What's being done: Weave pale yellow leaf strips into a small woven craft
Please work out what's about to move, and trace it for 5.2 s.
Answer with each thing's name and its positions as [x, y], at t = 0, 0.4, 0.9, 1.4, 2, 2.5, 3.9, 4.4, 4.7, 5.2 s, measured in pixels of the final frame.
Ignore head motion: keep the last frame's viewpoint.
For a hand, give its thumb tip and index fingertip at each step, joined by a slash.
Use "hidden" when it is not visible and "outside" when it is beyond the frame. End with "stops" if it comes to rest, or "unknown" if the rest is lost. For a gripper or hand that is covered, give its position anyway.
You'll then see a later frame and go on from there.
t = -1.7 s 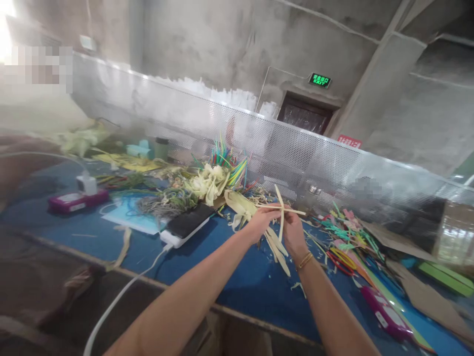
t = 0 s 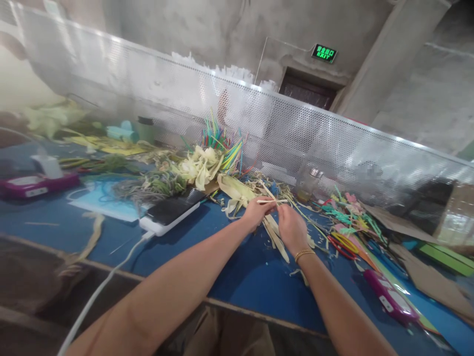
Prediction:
right hand: [280, 208]/[278, 213] [282, 208]/[278, 215] [282, 208]/[280, 210] [279, 209]/[279, 213] [282, 209]/[279, 214] [282, 208]/[281, 207] stops

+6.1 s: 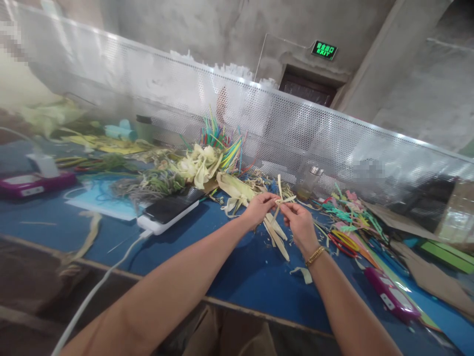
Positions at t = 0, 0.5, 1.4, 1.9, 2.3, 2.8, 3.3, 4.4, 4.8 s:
left hand: [280, 200]/[281, 201] [284, 203]/[284, 201] [279, 200]/[275, 200] [281, 201]/[276, 200] [282, 206]/[279, 203] [282, 211]/[280, 201] [287, 205]/[284, 201] stops

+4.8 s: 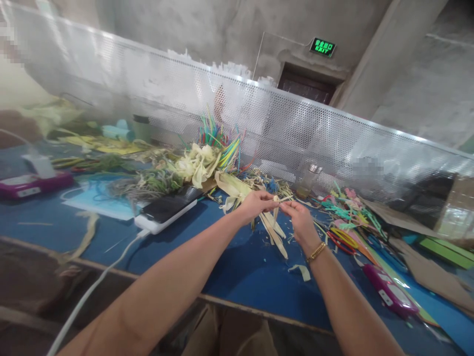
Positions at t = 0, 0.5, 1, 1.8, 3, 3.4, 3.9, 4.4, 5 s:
left hand: [282, 205]/[275, 205] [274, 201]/[271, 200] [279, 208]/[277, 205] [274, 204]/[281, 195] [277, 193]/[272, 199] [276, 192]/[271, 196] [280, 198]/[277, 197] [279, 200]/[277, 200] [279, 203]/[279, 202]

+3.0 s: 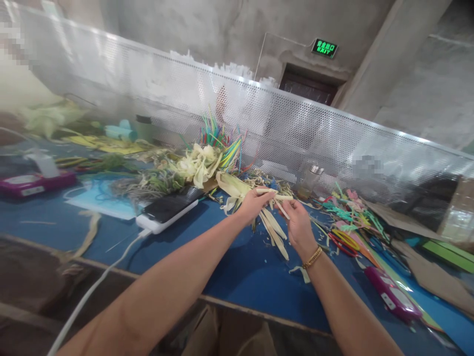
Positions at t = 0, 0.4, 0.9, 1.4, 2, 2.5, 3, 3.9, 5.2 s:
pale yellow interwoven leaf strips: [275, 196] [274, 196] [279, 196] [276, 197] [276, 200] [279, 202] [280, 201] [283, 204] [276, 204]
left hand: [278, 194]/[273, 199] [276, 193]/[272, 197] [281, 199]/[277, 198] [279, 200]/[278, 201] [279, 204]/[280, 202] [282, 206]/[281, 206] [279, 205]/[279, 204] [282, 208]/[282, 208] [278, 199]/[272, 207]

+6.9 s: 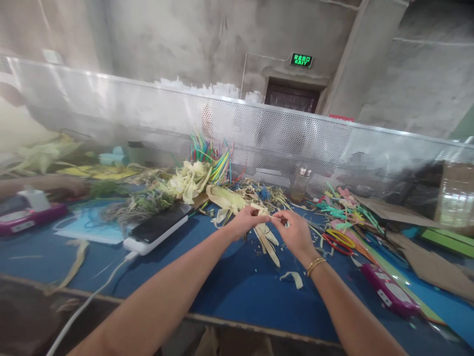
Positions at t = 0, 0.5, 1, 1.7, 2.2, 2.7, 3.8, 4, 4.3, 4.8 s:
pale yellow interwoven leaf strips: [264, 216] [266, 212] [270, 219] [269, 232] [262, 214] [271, 223] [264, 220] [265, 221] [266, 221] [266, 210]
left hand: [272, 219]/[264, 221] [270, 215]/[265, 218] [272, 218]/[271, 221] [278, 233]/[276, 241] [263, 204]/[271, 212] [274, 217]/[275, 226] [274, 213]/[270, 219] [275, 220]/[268, 221] [273, 226]/[268, 224] [268, 209]/[267, 206]
right hand: [273, 219]/[274, 220] [276, 219]/[278, 224] [278, 216]/[275, 221] [299, 206]/[300, 212] [272, 223]/[268, 228] [285, 211]/[275, 217] [275, 221]/[275, 224] [277, 218]/[278, 224] [283, 218]/[285, 224] [288, 210]/[279, 213]

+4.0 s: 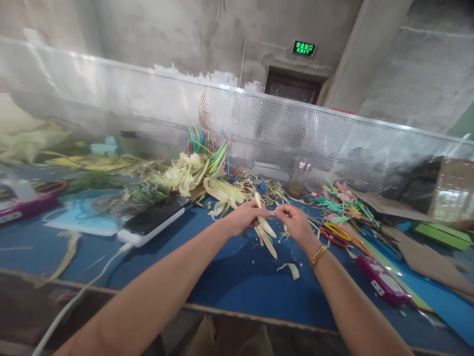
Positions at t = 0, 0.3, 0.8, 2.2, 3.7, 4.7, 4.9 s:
pale yellow interwoven leaf strips: [262, 215] [263, 214] [264, 203] [266, 221] [265, 221] [267, 222] [270, 211]
left hand: [272, 214]/[265, 214] [271, 219]/[265, 217] [266, 203]/[265, 200] [277, 220]/[277, 225] [275, 211]/[273, 219] [273, 221]/[273, 223] [268, 208]/[270, 209]
right hand: [275, 211]/[275, 218] [280, 211]/[282, 218] [286, 203]/[277, 206] [280, 207]/[281, 215] [273, 212]/[275, 213] [281, 209]/[284, 208] [285, 207]/[284, 204]

